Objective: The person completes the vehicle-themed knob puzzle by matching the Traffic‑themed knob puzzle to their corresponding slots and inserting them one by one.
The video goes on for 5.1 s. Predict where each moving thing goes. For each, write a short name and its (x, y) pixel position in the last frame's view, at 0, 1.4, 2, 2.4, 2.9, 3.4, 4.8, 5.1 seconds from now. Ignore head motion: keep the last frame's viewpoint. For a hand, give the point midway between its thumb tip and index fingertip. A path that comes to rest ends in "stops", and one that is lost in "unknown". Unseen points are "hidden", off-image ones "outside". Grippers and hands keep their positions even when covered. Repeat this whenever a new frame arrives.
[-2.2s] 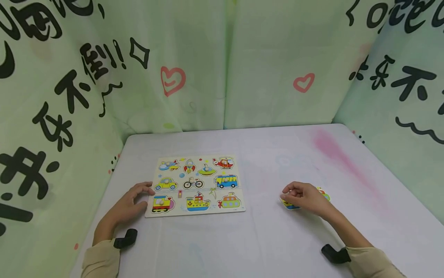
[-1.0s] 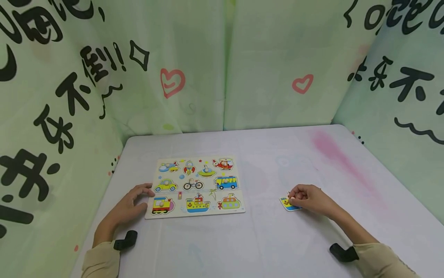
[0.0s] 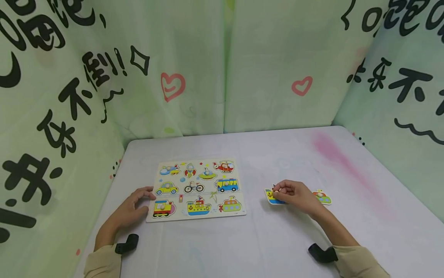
yellow and blue ship puzzle piece: (275, 197) (229, 203) (211, 205) (201, 208) stops
right hand: (279, 192) (233, 199) (216, 201) (207, 204) (202, 205) (202, 205) (223, 197) (235, 195)

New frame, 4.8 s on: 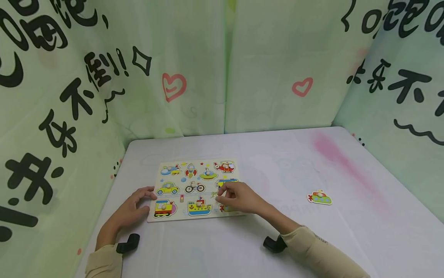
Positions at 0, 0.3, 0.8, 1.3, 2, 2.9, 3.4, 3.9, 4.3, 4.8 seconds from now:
green submarine puzzle piece: (320, 198) (320, 198) (320, 198) (320, 198) hidden (319, 198) (318, 198) (317, 198) (315, 194) (305, 188)
right hand: (224, 197) (236, 195) (259, 193) (284, 192) (309, 194) (323, 196) (321, 195) (320, 194) (318, 190) (307, 185)

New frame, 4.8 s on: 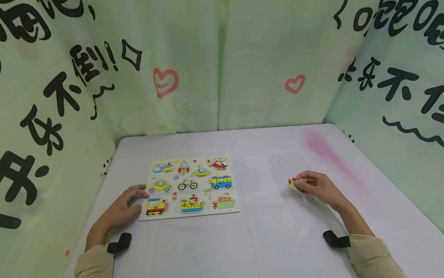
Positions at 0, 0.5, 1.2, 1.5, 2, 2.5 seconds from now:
green submarine puzzle piece: (297, 185) (279, 183) (251, 188) (238, 193) (224, 202) hidden
right hand: (300, 182) (283, 180) (255, 186) (243, 191) (231, 199) unknown

